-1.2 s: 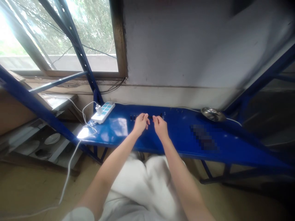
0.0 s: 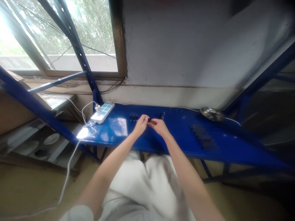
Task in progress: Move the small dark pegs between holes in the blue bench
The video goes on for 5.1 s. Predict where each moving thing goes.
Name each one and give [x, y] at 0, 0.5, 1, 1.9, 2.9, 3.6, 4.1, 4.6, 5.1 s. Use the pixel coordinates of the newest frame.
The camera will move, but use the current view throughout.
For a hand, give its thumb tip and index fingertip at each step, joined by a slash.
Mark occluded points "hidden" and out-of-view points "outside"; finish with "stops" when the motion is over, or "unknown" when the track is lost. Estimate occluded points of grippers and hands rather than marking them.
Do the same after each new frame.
small dark peg: [149, 121] [160, 119] stops
small dark peg: [136, 117] [136, 117] [136, 117] [136, 117] [137, 117] [149, 119] [146, 120] [140, 119] [145, 119]
left hand: [147, 118]/[149, 119] [142, 124]/[144, 126] [142, 124]/[143, 127] [142, 124]/[143, 127] [140, 121]/[137, 114] [147, 115]/[148, 115] [143, 116]/[144, 117] [141, 118]/[141, 120] [146, 117]/[145, 120]
right hand: [148, 123]/[149, 126] [159, 120]/[160, 122] [160, 121]/[160, 123] [162, 121]/[163, 123] [162, 122]/[163, 125] [154, 113]/[151, 121] [150, 121]/[149, 122] [153, 120]/[153, 120] [146, 122]/[145, 123]

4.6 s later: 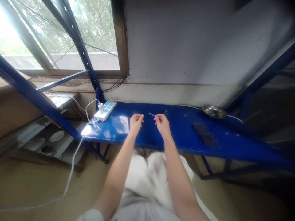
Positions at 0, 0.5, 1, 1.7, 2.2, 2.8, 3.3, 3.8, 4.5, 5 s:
small dark peg: [142, 117] [147, 116] [151, 117] [166, 120] [163, 118] stops
small clear tube: [152, 115] [148, 114] [152, 117] hidden hidden [165, 119] stops
left hand: [143, 115]/[143, 117] [148, 114]/[147, 117] [149, 113]/[149, 113] [144, 123]/[145, 125] [144, 123]/[145, 126] [144, 123]/[145, 126] [144, 123]/[145, 126] [144, 123]/[145, 126] [139, 119]/[135, 110] [138, 117]/[135, 111]
right hand: [155, 117]/[155, 117] [147, 120]/[147, 120] [149, 118]/[151, 120] [166, 121]/[167, 123] [162, 120]/[162, 121] [165, 122]/[165, 122] [165, 120]/[165, 121] [165, 122]/[167, 122] [152, 118]/[150, 115] [150, 120]/[148, 117]

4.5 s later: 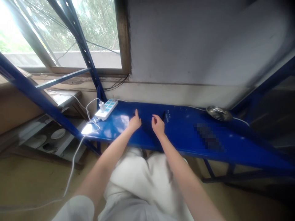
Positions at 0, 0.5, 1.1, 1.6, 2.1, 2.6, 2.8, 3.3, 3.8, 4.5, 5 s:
small dark peg: [137, 115] [138, 115] [148, 118] [148, 122] [145, 122] [146, 121] [147, 122] [148, 123] [149, 121] [163, 121] [164, 120]
small clear tube: hidden hidden [150, 117] [150, 122] [151, 118] [146, 119] [147, 119] hidden hidden hidden [167, 122]
left hand: [140, 119]/[136, 110] [139, 117]/[136, 110] [145, 116]/[146, 116] [148, 119]/[149, 120] [143, 117]/[143, 120] [146, 119]/[146, 120] [145, 119]/[146, 121] [143, 119]/[145, 121] [146, 121]/[147, 122] stops
right hand: [153, 118]/[151, 115] [152, 120]/[150, 117] [154, 119]/[152, 119] [152, 119]/[151, 124] [156, 118]/[154, 122] [148, 122]/[147, 124] [147, 123]/[146, 124] [147, 124]/[146, 124] [149, 122]/[148, 122] [162, 122]/[163, 123] [166, 123]/[167, 125]

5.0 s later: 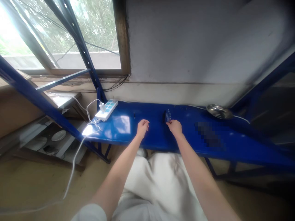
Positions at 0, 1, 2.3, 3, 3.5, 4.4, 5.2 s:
small dark peg: [135, 115] [134, 115] [154, 111] [152, 112] [149, 103] [163, 123] [163, 122]
small clear tube: hidden hidden [156, 111] [154, 113] [162, 107] [169, 124] [169, 124]
left hand: [148, 122]/[149, 123] [133, 115]/[132, 109] [151, 109]/[153, 108] [152, 113]/[150, 111] [154, 103]/[152, 106] [165, 124]/[162, 126] [162, 124]/[163, 122]

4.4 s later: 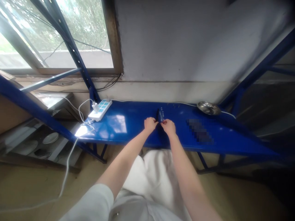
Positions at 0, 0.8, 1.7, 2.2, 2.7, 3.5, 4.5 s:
small dark peg: [156, 121] [156, 120] [135, 112] [142, 113] [141, 113] [132, 114] [132, 114]
small clear tube: [162, 122] [162, 121] [147, 112] [145, 114] [141, 111] hidden [132, 116]
left hand: [158, 122]/[156, 124] [155, 122]/[157, 120] [140, 110]/[139, 110] [140, 114]/[142, 110] [144, 115]/[142, 115] [133, 116]/[132, 117] [153, 123]/[157, 116]
right hand: [162, 123]/[162, 123] [162, 123]/[162, 124] [149, 116]/[149, 117] [145, 116]/[146, 117] [145, 116]/[145, 117] [168, 114]/[167, 112] [162, 122]/[163, 121]

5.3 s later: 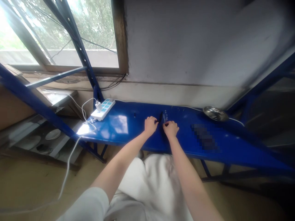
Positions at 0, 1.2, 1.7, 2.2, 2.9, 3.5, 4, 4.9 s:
small dark peg: [157, 122] [154, 122] [155, 119] [155, 120] [155, 118] [138, 113] stops
small clear tube: [165, 123] [163, 122] [161, 123] [160, 123] [156, 121] [137, 116] stops
left hand: [157, 122]/[157, 121] [152, 121]/[154, 122] [155, 119]/[155, 120] [157, 119]/[156, 120] [154, 117]/[155, 118] [138, 113]/[138, 112] stops
right hand: [165, 124]/[165, 125] [163, 125]/[164, 127] [162, 125]/[162, 127] [161, 125]/[161, 127] [159, 125]/[159, 124] [161, 124]/[160, 124] [161, 124]/[160, 124] [165, 123]/[165, 124]

